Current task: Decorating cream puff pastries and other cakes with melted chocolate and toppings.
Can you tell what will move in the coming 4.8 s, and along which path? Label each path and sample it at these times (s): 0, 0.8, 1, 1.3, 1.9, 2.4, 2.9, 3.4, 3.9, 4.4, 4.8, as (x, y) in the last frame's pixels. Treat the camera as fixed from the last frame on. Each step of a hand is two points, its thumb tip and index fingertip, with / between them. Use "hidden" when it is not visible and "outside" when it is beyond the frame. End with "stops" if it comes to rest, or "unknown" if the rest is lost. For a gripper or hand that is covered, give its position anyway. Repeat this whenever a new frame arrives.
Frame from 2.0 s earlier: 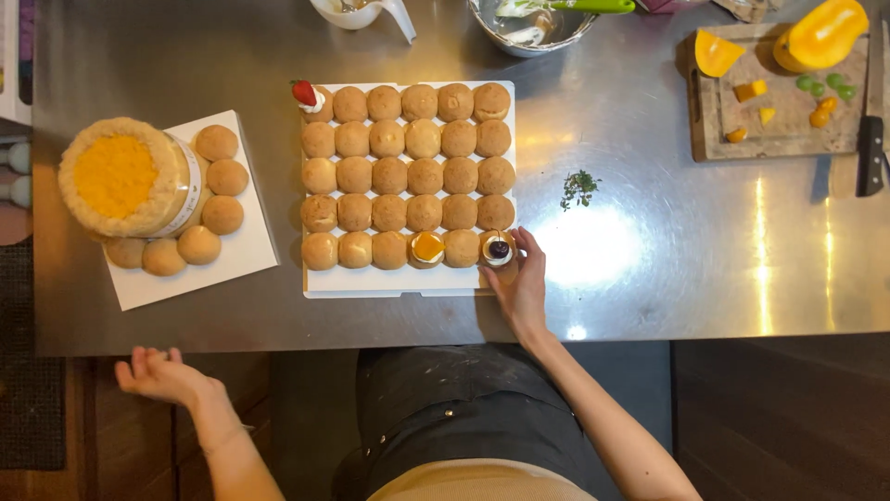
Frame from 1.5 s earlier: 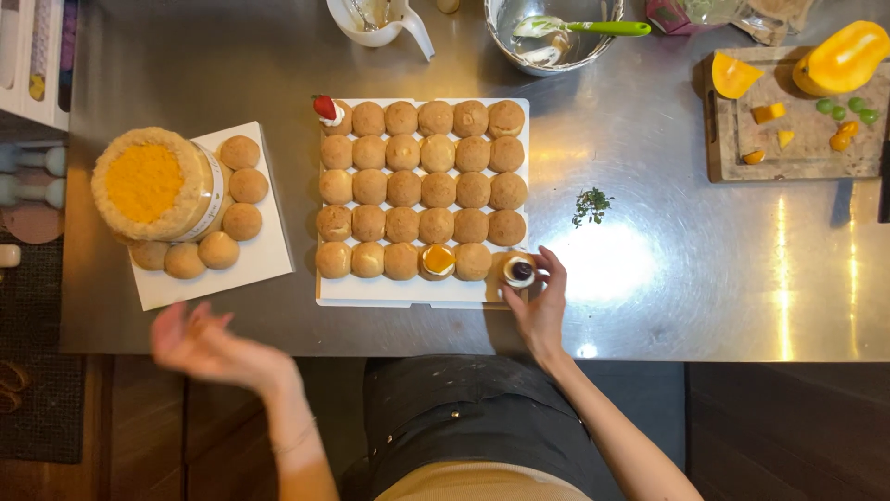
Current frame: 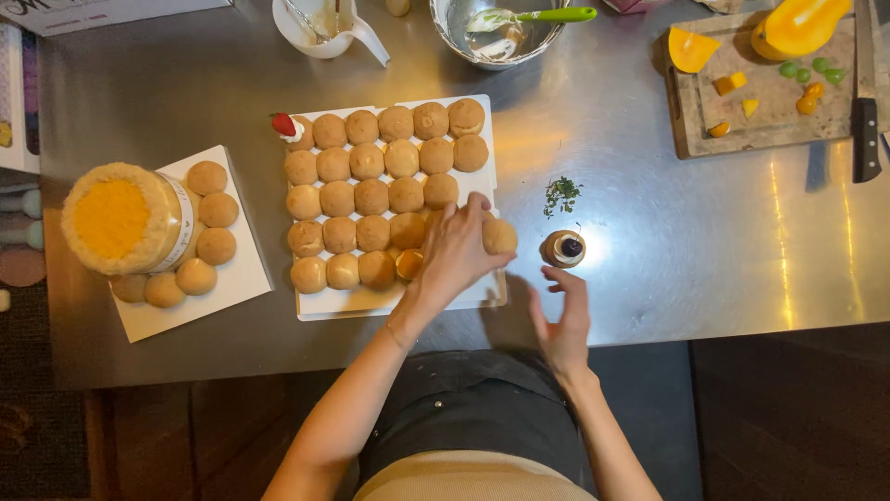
plain cream puff: (499, 237) (488, 268) (490, 269) (494, 270) (521, 276) (495, 229) (487, 228) stops
plain cream puff: (483, 234) (483, 234) (483, 234) (483, 234) (490, 238) (401, 183) (465, 268) (494, 269) (487, 260) stops
left hand: (511, 252)/(484, 203) (412, 231)/(401, 229) (439, 260)/(424, 243) (466, 291)/(470, 253) (492, 246)/(484, 212) (424, 206)/(389, 168) (471, 290)/(447, 243) (482, 287)/(477, 247) (451, 284)/(438, 256) (436, 257)/(424, 230) (442, 191)/(429, 167)
right hand: (532, 293)/(558, 267) (483, 290)/(504, 250) (486, 295)/(516, 252) (493, 293)/(515, 253) (503, 294)/(529, 260) (481, 247)/(507, 211) (491, 263)/(515, 219) (499, 292)/(514, 252) (502, 313)/(517, 279) (545, 274)/(599, 236) (551, 249)/(609, 210)

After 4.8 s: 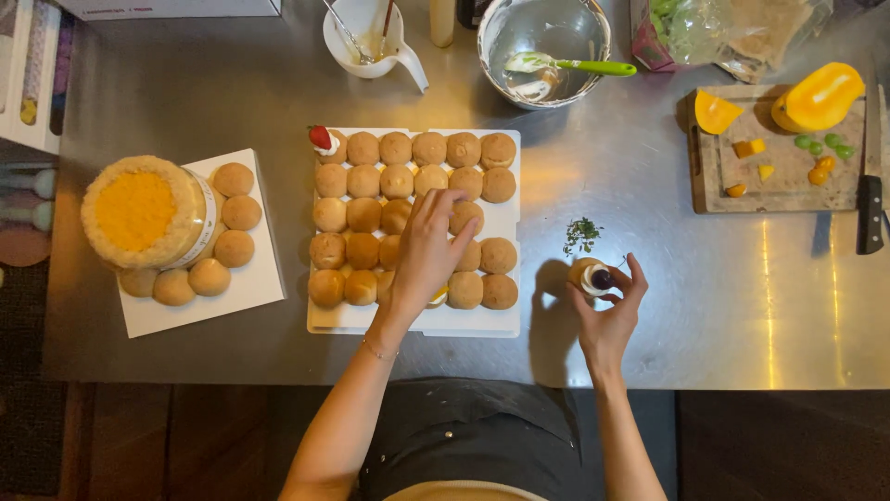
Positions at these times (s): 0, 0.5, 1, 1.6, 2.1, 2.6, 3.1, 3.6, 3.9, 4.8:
cherry-topped cream puff: (591, 277) (577, 196) (584, 201) (521, 139) (496, 133) (490, 132) (498, 131) (497, 133) (504, 133) (504, 133)
plain cream puff: (498, 150) (503, 135) (518, 186) (495, 175) (497, 206) (497, 206) (497, 206) (497, 206) (497, 206) (513, 205)
left hand: (475, 222)/(464, 197) (516, 153)/(490, 121) (532, 196)/(503, 159) (511, 222)/(496, 182) (486, 214)/(464, 191) (445, 130)/(445, 124) (471, 127)/(488, 114) (464, 124)/(483, 102) (432, 127)/(441, 101) (308, 300)/(296, 277)
right hand: (570, 286)/(631, 255) (553, 209)/(611, 177) (558, 213)/(615, 185) (503, 159)/(546, 112) (486, 153)/(517, 104) (520, 148)/(531, 108) (534, 145)/(539, 115) (532, 149)/(530, 118) (537, 163)/(539, 137) (505, 210)/(533, 175)

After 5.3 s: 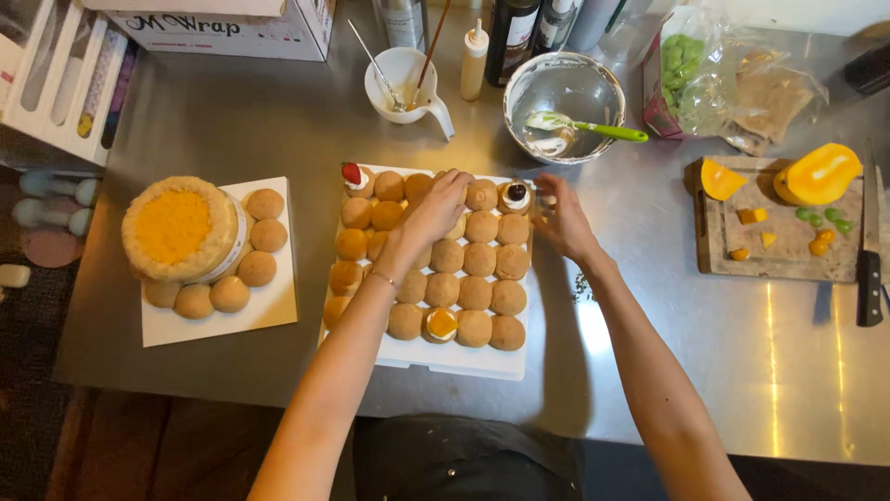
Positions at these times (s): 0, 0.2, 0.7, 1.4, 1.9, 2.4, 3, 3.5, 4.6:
cherry-topped cream puff: (515, 196) (512, 196) (514, 190) (487, 187) (479, 196) stops
plain cream puff: (481, 195) (480, 195) (482, 193) (394, 197) (372, 226) (317, 291) (465, 322) (523, 206) (510, 207)
left hand: (464, 208)/(472, 181) (466, 207)/(486, 178) (468, 212)/(490, 179) (410, 223)/(386, 185) (392, 248)/(365, 211) (350, 313)/(315, 271) (454, 355)/(455, 291) (383, 317)/(377, 279) (372, 317)/(378, 291)
right hand: (534, 219)/(542, 179) (523, 220)/(525, 170) (523, 216)/(513, 161) (496, 210)/(488, 158) (519, 206)/(493, 154) (544, 263)/(535, 244) (452, 343)/(473, 291) (511, 209)/(537, 190) (532, 206)/(523, 188)

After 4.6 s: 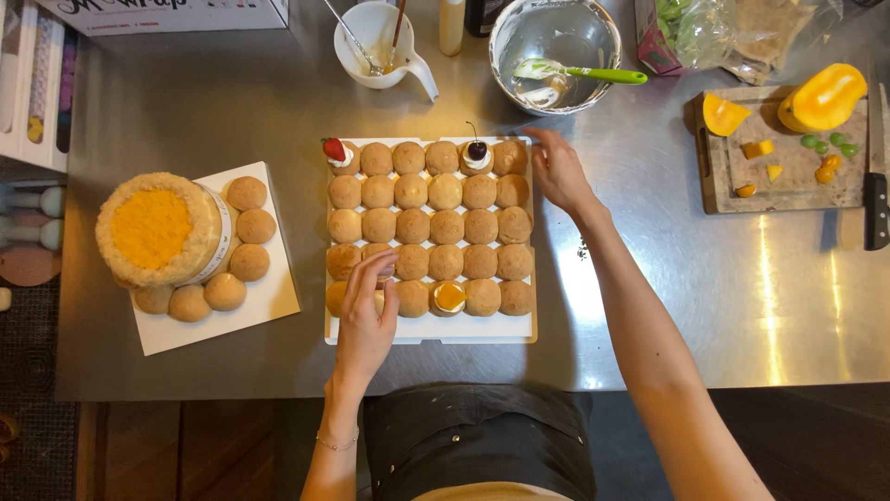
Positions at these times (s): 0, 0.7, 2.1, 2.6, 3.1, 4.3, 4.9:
plain cream puff: (515, 225) (515, 225) (572, 133) (515, 143) (509, 147) (522, 144) (522, 144)
plain cream puff: (510, 156) (510, 156) hidden (512, 251) (514, 227) (531, 221) (519, 215)
left hand: (391, 281)/(393, 255) (324, 296)/(316, 273) (529, 139)/(532, 138) (534, 269)/(503, 236) (534, 242)/(502, 210) (356, 284)/(343, 272) (328, 251)/(337, 238)
right hand: (537, 151)/(527, 133) (569, 185)/(555, 174) (577, 132)/(577, 122) (507, 152)/(523, 120) (523, 136)/(519, 128) (533, 222)/(542, 200) (570, 238)/(560, 225)

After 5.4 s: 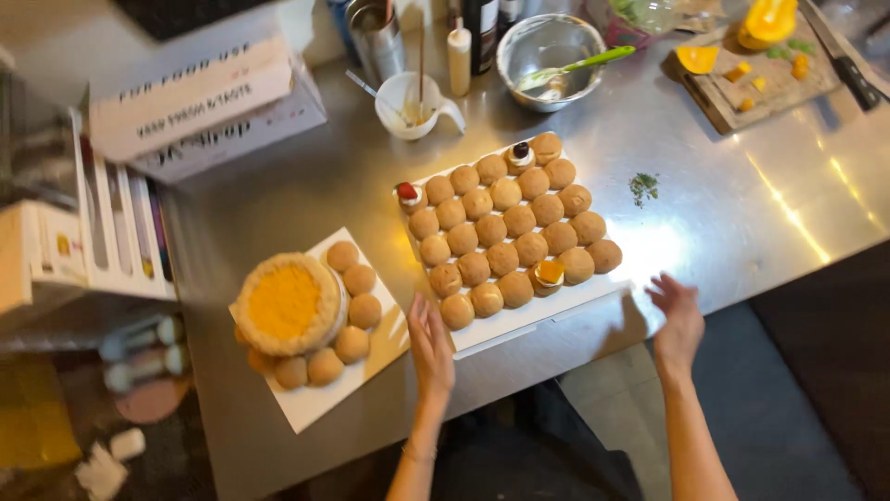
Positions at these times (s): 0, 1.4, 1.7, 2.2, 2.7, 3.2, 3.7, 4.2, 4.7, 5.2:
left hand: (434, 313)/(422, 294) outside unknown

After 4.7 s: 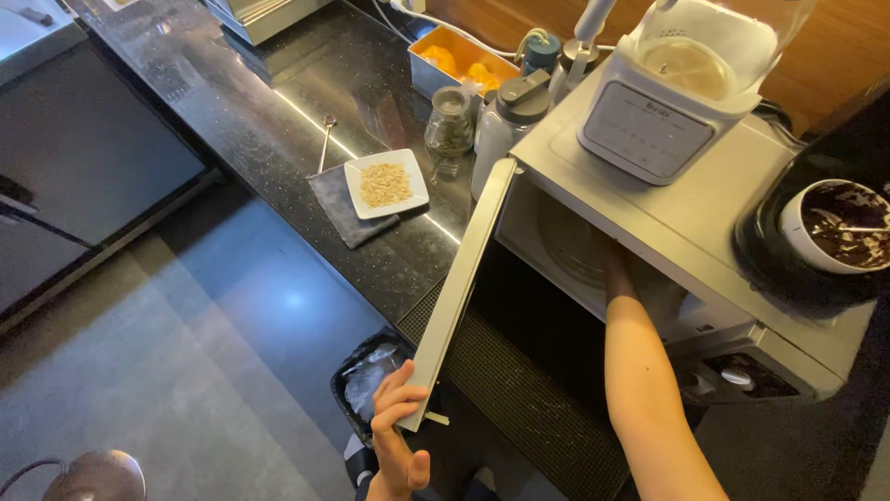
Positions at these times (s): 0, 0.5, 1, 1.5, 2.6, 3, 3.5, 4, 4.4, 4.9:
microwave door: (459, 295) (456, 300) (465, 300) (454, 328) stops
white cup of melted chocolate: hidden (575, 300) outside (96, 296) (257, 100) (272, 105) (283, 120) stops
square white plate of almond flakes: (387, 184) (387, 184) (387, 184) (387, 184) (387, 184) (387, 184) (387, 184) (387, 184) (414, 225) (200, 314)
gray folded cloth: (348, 212) (348, 212) (348, 212) (348, 212) (348, 212) (348, 212) (348, 212) (392, 251) (392, 262) (228, 403)
left hand: (423, 446)/(410, 404) (408, 454)/(396, 408) (389, 473)/(408, 426) (79, 387)/(102, 368) (187, 136)/(193, 128) (220, 119)/(231, 116) (298, 202)/(307, 209) (298, 242)/(310, 245) (247, 265)/(261, 264) (238, 309)/(253, 306)
right hand: (530, 235)/(567, 228) (543, 305)/(618, 283) outside/(621, 411) (210, 329)/(267, 253) (284, 157)/(322, 126) (297, 161)/(333, 135) (428, 318)/(439, 331) (438, 302)/(440, 303) (436, 288)/(439, 287) (350, 423)/(367, 402)

